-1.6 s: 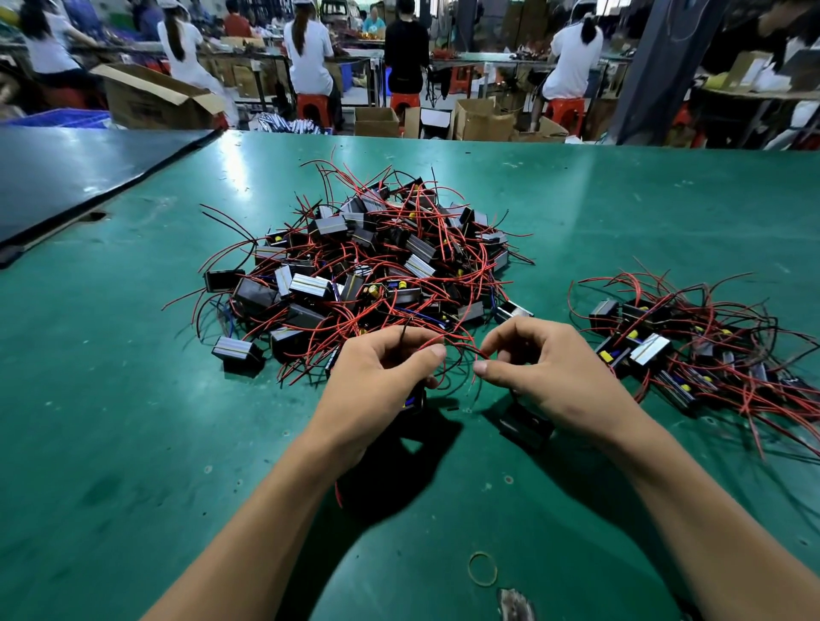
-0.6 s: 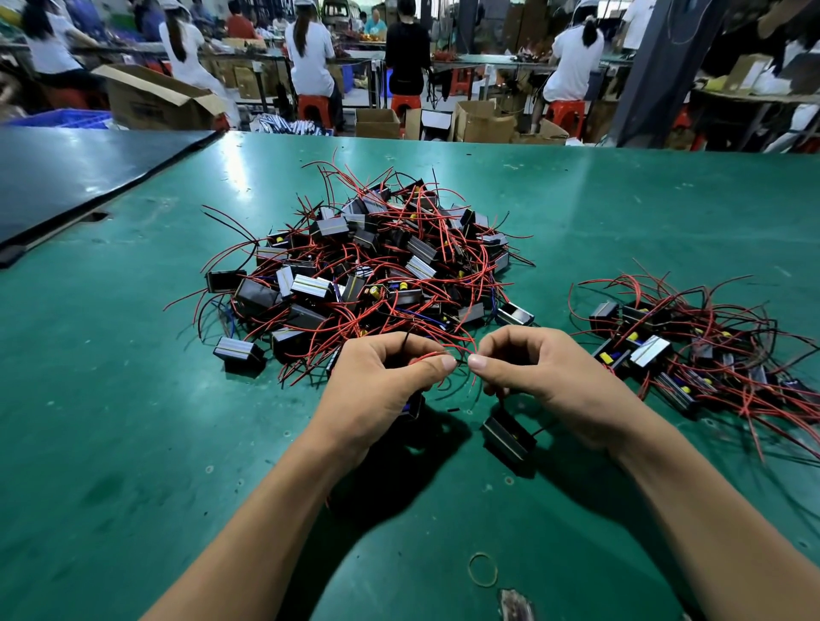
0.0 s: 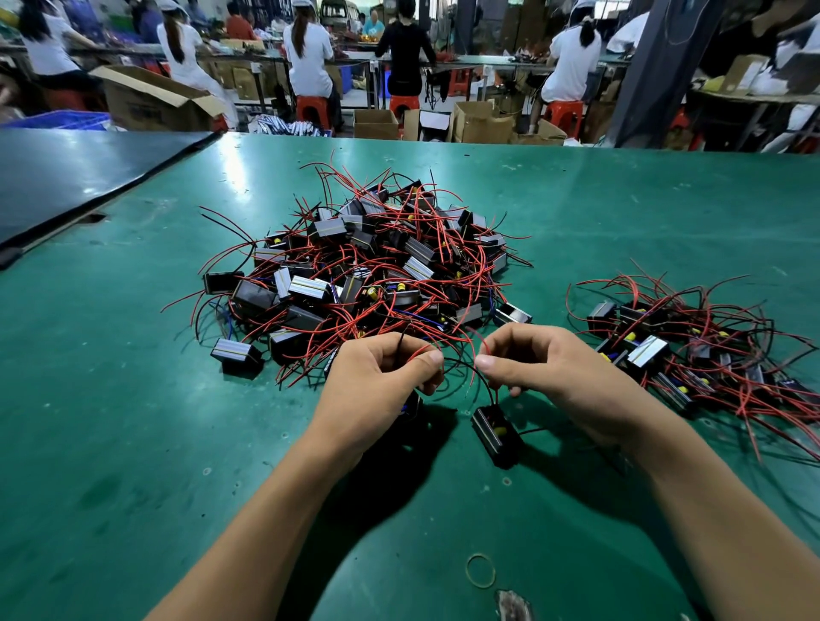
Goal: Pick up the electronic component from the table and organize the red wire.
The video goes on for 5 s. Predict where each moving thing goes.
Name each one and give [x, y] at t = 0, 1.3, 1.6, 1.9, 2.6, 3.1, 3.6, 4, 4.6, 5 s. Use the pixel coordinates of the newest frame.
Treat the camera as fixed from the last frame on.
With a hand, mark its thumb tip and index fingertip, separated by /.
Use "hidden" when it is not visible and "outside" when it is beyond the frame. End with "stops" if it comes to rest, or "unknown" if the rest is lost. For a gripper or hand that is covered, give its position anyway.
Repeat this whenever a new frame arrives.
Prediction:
black electronic module with red and black wires: [407, 407] [408, 418] [408, 419] [411, 420] [404, 418] [411, 424] [410, 423] [408, 417] [412, 409] [413, 408]
black electronic module with red and black wires: [496, 433] [495, 430] [494, 430] [491, 433] [481, 437] stops
left hand: [437, 356]/[439, 364] [438, 361]/[414, 330] [427, 348]/[428, 346] [438, 351]/[442, 350] [429, 345]/[436, 348] [449, 356]/[458, 357] [437, 363]/[441, 355] [437, 357]/[436, 351] [443, 353]/[442, 346] [444, 347]/[444, 347]
right hand: [476, 362]/[477, 365] [483, 360]/[485, 357] [481, 357]/[481, 361] [475, 362]/[474, 364] [475, 359]/[475, 408] [458, 372]/[474, 364] [465, 361]/[468, 365] [465, 355]/[466, 372] [463, 351]/[461, 375] [460, 352]/[458, 370]

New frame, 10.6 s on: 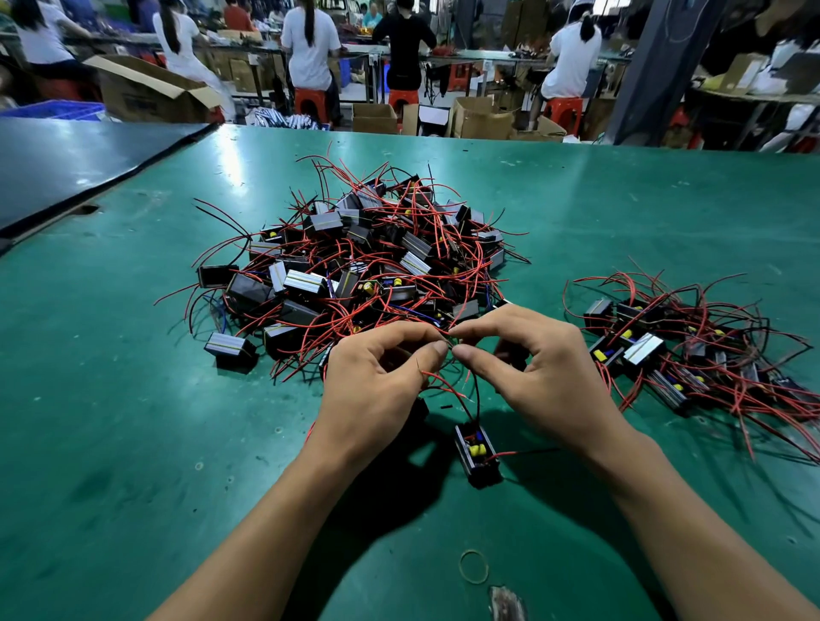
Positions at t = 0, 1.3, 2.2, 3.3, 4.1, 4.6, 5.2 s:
black electronic module with red and black wires: [475, 452] [477, 449] [479, 447] [478, 448] [479, 432] stops
left hand: [443, 348]/[448, 343] [445, 352]/[449, 348] [454, 400]/[470, 367] [470, 391]/[467, 377] [439, 353]/[448, 342] [432, 346]/[441, 338] [440, 343]/[448, 340]
right hand: [458, 348]/[456, 335] [456, 340]/[459, 358] [472, 327]/[475, 352] [466, 356]/[464, 356] [472, 347]/[469, 345] [456, 352]/[458, 351] [455, 344]/[456, 348]

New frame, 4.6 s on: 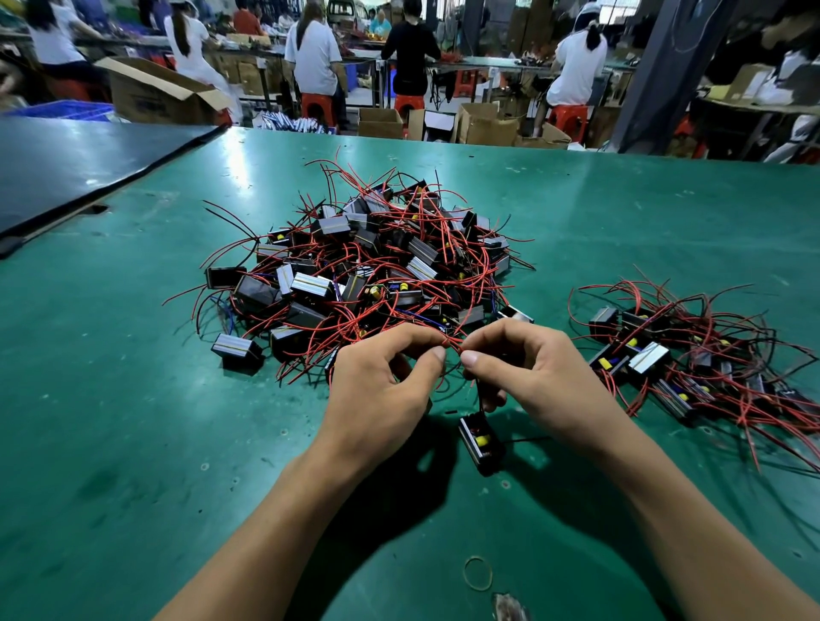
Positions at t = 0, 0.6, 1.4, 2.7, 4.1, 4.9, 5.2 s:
black electronic module with red and black wires: hidden hidden [427, 413] hidden hidden [412, 421] [412, 425]
left hand: [438, 351]/[447, 343] [447, 349]/[454, 346] [447, 354]/[455, 343] [457, 363]/[461, 355] [459, 362]/[463, 353] [443, 353]/[451, 359] [449, 361]/[459, 363]
right hand: [462, 358]/[464, 357] [462, 349]/[462, 353] [460, 354]/[450, 332] [462, 344]/[486, 377] [465, 356]/[475, 370] [461, 355]/[456, 349] [460, 355]/[460, 344]

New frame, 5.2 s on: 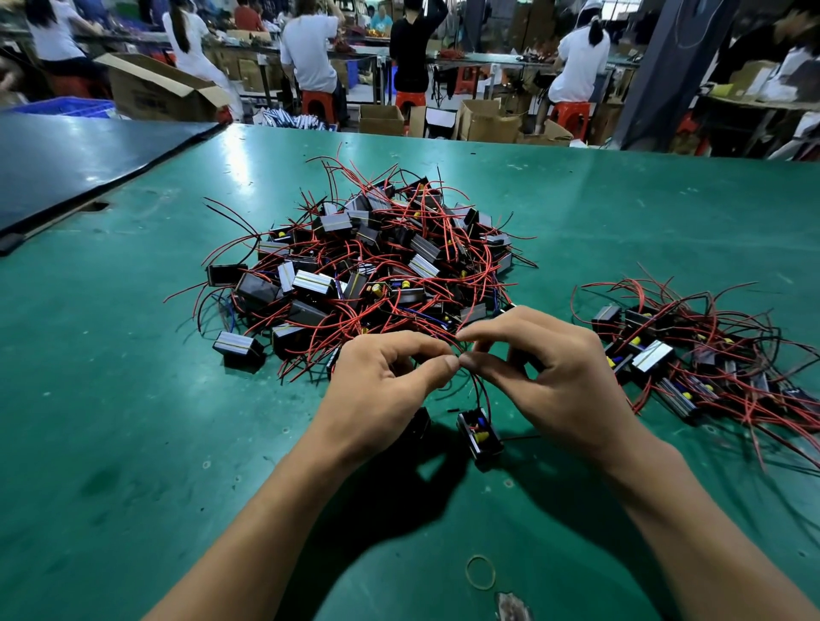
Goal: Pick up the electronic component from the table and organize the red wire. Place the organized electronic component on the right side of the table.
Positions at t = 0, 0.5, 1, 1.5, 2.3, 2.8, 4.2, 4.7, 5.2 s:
black electronic module with red and black wires: [415, 424] hidden hidden hidden [406, 420] [411, 419] [434, 396] [508, 304] [657, 313]
black electronic module with red and black wires: [479, 435] [479, 435] [480, 435] [479, 434] [480, 435] [479, 436] [477, 419] [545, 330] hidden
left hand: [453, 360]/[462, 361] [456, 361]/[459, 357] [446, 352]/[452, 356] [455, 361]/[460, 355] [415, 334]/[418, 323] [443, 350]/[450, 343] [441, 359]/[444, 347] [423, 333]/[426, 303] [431, 342]/[438, 323]
right hand: [464, 354]/[463, 342] [463, 350]/[472, 366] [466, 361]/[461, 355] [464, 351]/[463, 353] [483, 333]/[474, 344] [456, 361]/[452, 354] [477, 356]/[477, 370] [584, 267]/[571, 277] [710, 269]/[690, 277]

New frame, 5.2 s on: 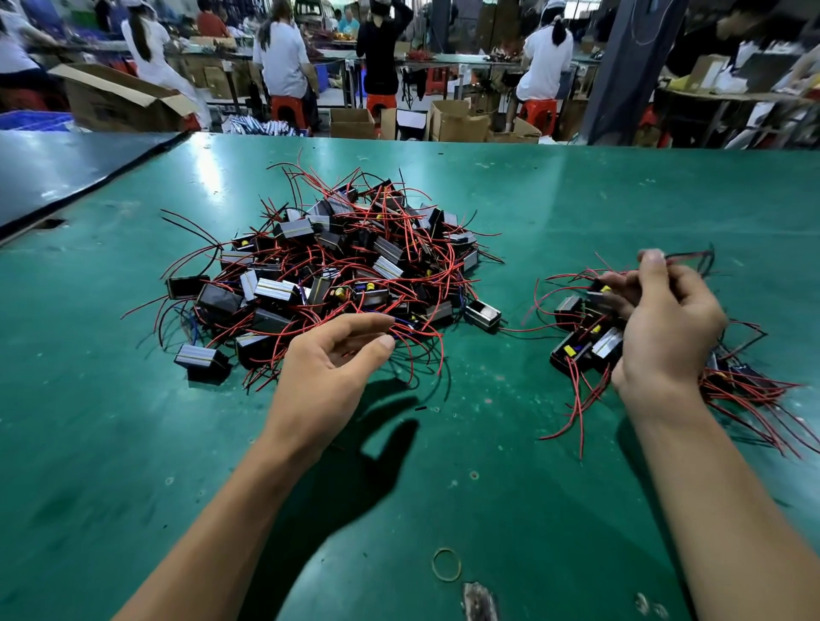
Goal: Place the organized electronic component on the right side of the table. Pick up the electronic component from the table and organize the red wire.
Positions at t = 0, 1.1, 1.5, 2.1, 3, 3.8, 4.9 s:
black electronic module with red and black wires: [607, 301] [582, 311] stops
black electronic module with long red wires: [373, 297] [373, 297] [368, 297] [406, 285] [417, 409] [426, 412] [418, 413]
black electronic module with red and black wires: hidden hidden hidden hidden hidden [396, 256] [491, 318]
left hand: [391, 341]/[397, 323] [411, 372]/[417, 365] [388, 352]/[389, 352] [387, 345]/[396, 349] [426, 388]/[420, 389] [430, 396]/[426, 394] [417, 421]/[387, 422]
right hand: [652, 256]/[634, 264] [465, 306]/[459, 305] [377, 287]/[373, 266] [382, 303]/[416, 291] [428, 316]/[439, 331] [390, 260]/[387, 238] [467, 318]/[484, 316]

